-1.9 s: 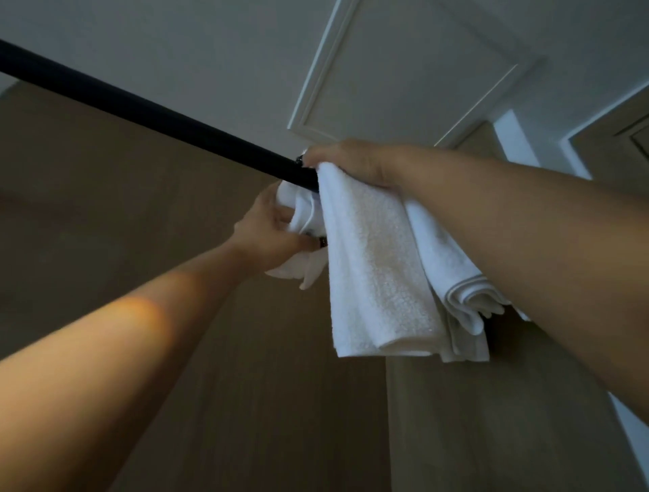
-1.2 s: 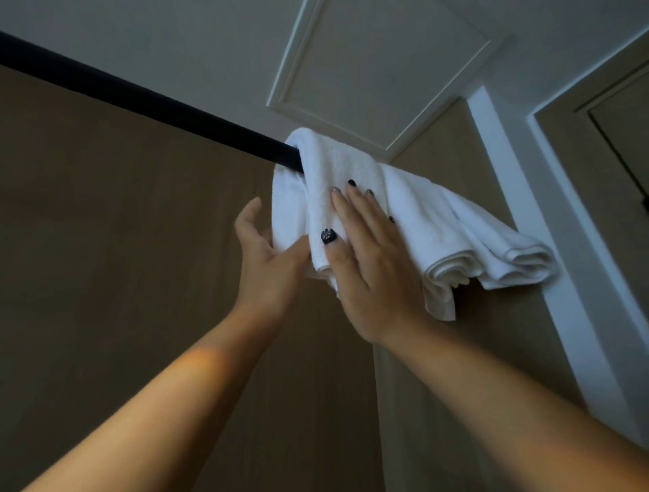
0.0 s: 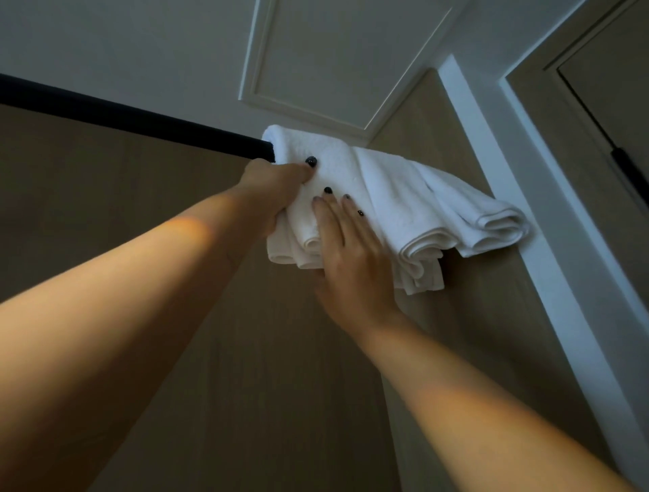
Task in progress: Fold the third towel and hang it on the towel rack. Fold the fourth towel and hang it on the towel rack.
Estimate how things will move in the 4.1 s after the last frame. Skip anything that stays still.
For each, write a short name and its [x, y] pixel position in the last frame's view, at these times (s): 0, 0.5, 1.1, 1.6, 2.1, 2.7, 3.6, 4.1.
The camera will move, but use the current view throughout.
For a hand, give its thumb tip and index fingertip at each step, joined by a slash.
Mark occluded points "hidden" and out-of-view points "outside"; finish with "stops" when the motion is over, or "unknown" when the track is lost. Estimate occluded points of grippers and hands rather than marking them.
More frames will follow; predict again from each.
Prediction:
white towel (third): [316, 193] [322, 191] [311, 197] [305, 241] stops
left hand: [319, 158]/[297, 175] [307, 191]/[293, 214] [249, 198]/[252, 232] outside/[102, 392] unknown
right hand: [321, 258]/[323, 208] [337, 283]/[327, 216] [336, 269]/[326, 185] [276, 465]/[281, 326] unknown

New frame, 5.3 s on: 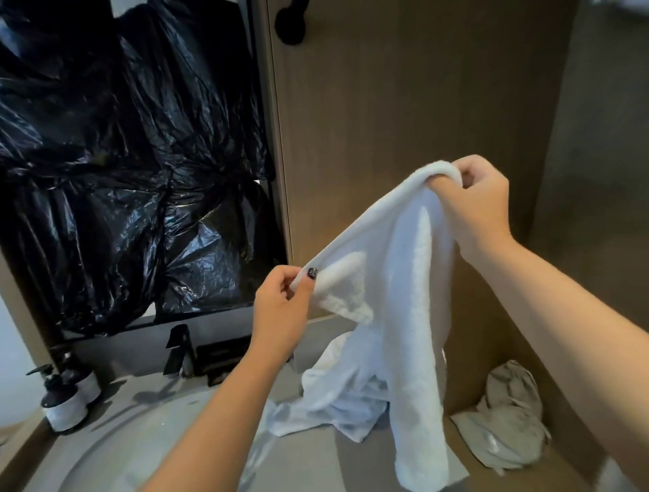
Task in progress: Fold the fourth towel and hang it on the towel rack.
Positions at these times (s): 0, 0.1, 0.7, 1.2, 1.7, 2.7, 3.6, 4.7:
white towel (fourth): [401, 299] [424, 292] [439, 412] [523, 437] [568, 419] [552, 457] [552, 484] [512, 483]
left hand: [309, 271]/[311, 282] [319, 262]/[321, 274] [370, 281]/[368, 289] [497, 322]/[482, 350] [428, 307]/[413, 307] [478, 343]/[483, 349] [485, 368]/[480, 377] [452, 345]/[419, 364]
right hand: [430, 170]/[435, 178] [453, 152]/[457, 158] [476, 311]/[512, 309] [551, 339]/[604, 324] [614, 300]/[626, 306] [557, 375]/[582, 379] [530, 388]/[561, 382] [555, 384]/[530, 378]

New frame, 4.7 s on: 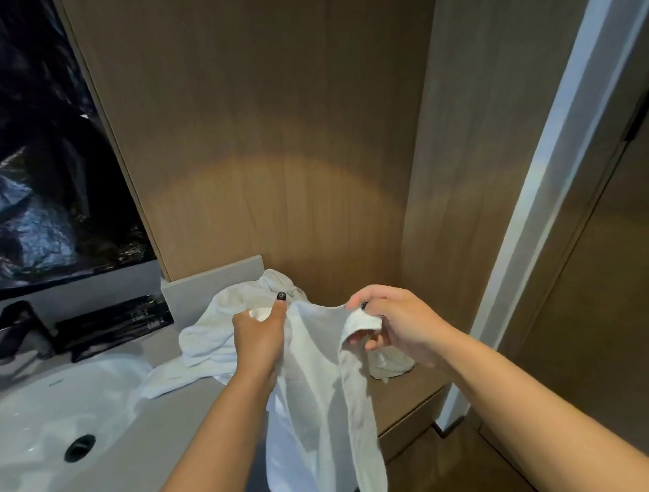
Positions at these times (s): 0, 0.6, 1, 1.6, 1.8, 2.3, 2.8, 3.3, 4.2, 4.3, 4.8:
white towel (fourth): [322, 406] [324, 453] [315, 456] [314, 441] [310, 432] [321, 390] [321, 383] [327, 379] [302, 403] [297, 412] [262, 450]
left hand: [286, 290]/[269, 311] [290, 379]/[299, 367] [292, 373]/[302, 355] [275, 366]/[255, 367] [276, 368]/[269, 362] [276, 353]/[303, 352] [280, 361]/[286, 376] [260, 381]/[249, 403] [191, 404]/[189, 387] [182, 415]/[187, 410] [116, 442]/[114, 451]
right hand: [368, 315]/[345, 313] [318, 378]/[322, 389] [309, 370]/[306, 363] [290, 356]/[282, 352] [293, 339]/[286, 338] [291, 281]/[287, 280] [307, 263]/[301, 261] [370, 239]/[366, 240] [394, 295]/[388, 298] [389, 301]/[384, 302] [349, 338]/[347, 328]

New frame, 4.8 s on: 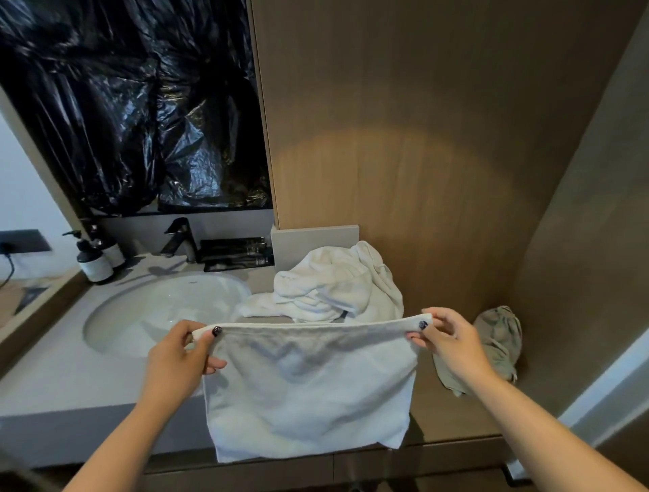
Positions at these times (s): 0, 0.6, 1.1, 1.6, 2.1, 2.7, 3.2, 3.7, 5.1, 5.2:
white towel (fourth): [311, 389] [299, 340] [307, 339] [316, 342] [316, 342] [316, 342] [316, 342] [316, 342] [309, 338] [309, 338]
left hand: [213, 331]/[211, 336] [220, 274]/[220, 277] [243, 270]/[243, 271] [298, 295]/[298, 278] [279, 297]/[269, 282] [276, 341]/[277, 319] [263, 366]/[267, 346] [252, 369]/[252, 352] [213, 400]/[214, 410] [219, 402]/[223, 406]
right hand: [420, 327]/[421, 315] [379, 261]/[377, 258] [360, 260]/[359, 254] [312, 285]/[317, 272] [341, 273]/[357, 257] [309, 344]/[313, 321] [279, 365]/[285, 349] [303, 359]/[317, 338] [397, 408]/[399, 411] [365, 411]/[367, 413]

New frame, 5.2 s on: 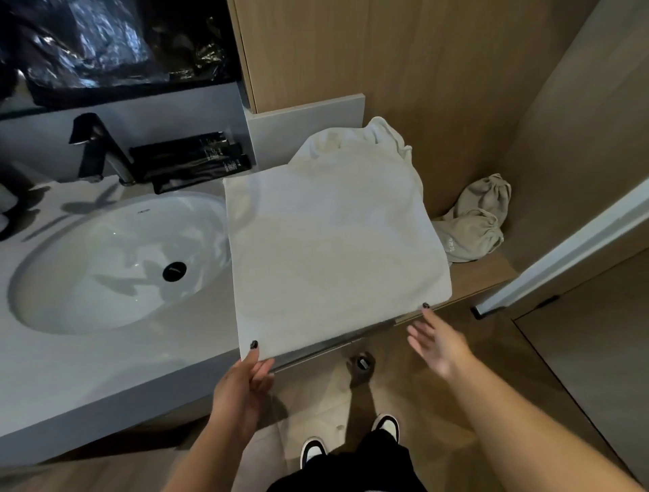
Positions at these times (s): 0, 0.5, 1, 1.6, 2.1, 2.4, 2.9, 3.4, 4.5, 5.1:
white towel (fourth): [333, 251] [334, 248] [329, 255] [321, 250] [310, 268] [307, 285] [307, 270] [311, 258] [297, 223] [295, 310]
left hand: [260, 349]/[265, 351] [266, 339]/[272, 340] [238, 341]/[241, 342] [217, 326]/[218, 299] [183, 326]/[192, 333] [171, 303]/[180, 303] [196, 233]/[205, 235] [224, 225]/[224, 227] [171, 214]/[190, 211] [173, 280]/[172, 270]
right hand: [419, 312]/[417, 312] [339, 315]/[338, 310] [438, 300]/[438, 299] [463, 294]/[445, 272] [456, 312]/[460, 305] [448, 281]/[443, 279] [412, 219]/[411, 212] [386, 190]/[389, 198] [414, 169]/[408, 171] [388, 235]/[386, 229]

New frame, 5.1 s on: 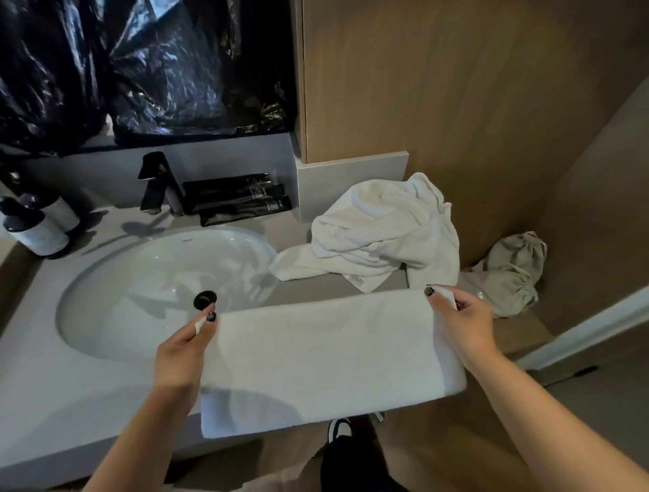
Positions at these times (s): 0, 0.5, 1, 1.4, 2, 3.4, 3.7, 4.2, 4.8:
white towel (fourth): [330, 360] [331, 344] [323, 346] [323, 346] [323, 346] [324, 353] stops
left hand: [214, 317]/[214, 306] [223, 304]/[221, 303] [297, 333]/[287, 306] [271, 337]/[254, 303] [276, 362]/[261, 331] [257, 403]/[258, 395] [237, 409]/[234, 406] [215, 409]/[217, 370] [211, 414]/[223, 387]
right hand: [430, 293]/[427, 287] [411, 272]/[406, 267] [320, 340]/[314, 315] [350, 327]/[363, 289] [300, 362]/[297, 335] [347, 380]/[350, 371] [392, 372]/[396, 366] [434, 358]/[443, 324] [438, 400]/[417, 355]

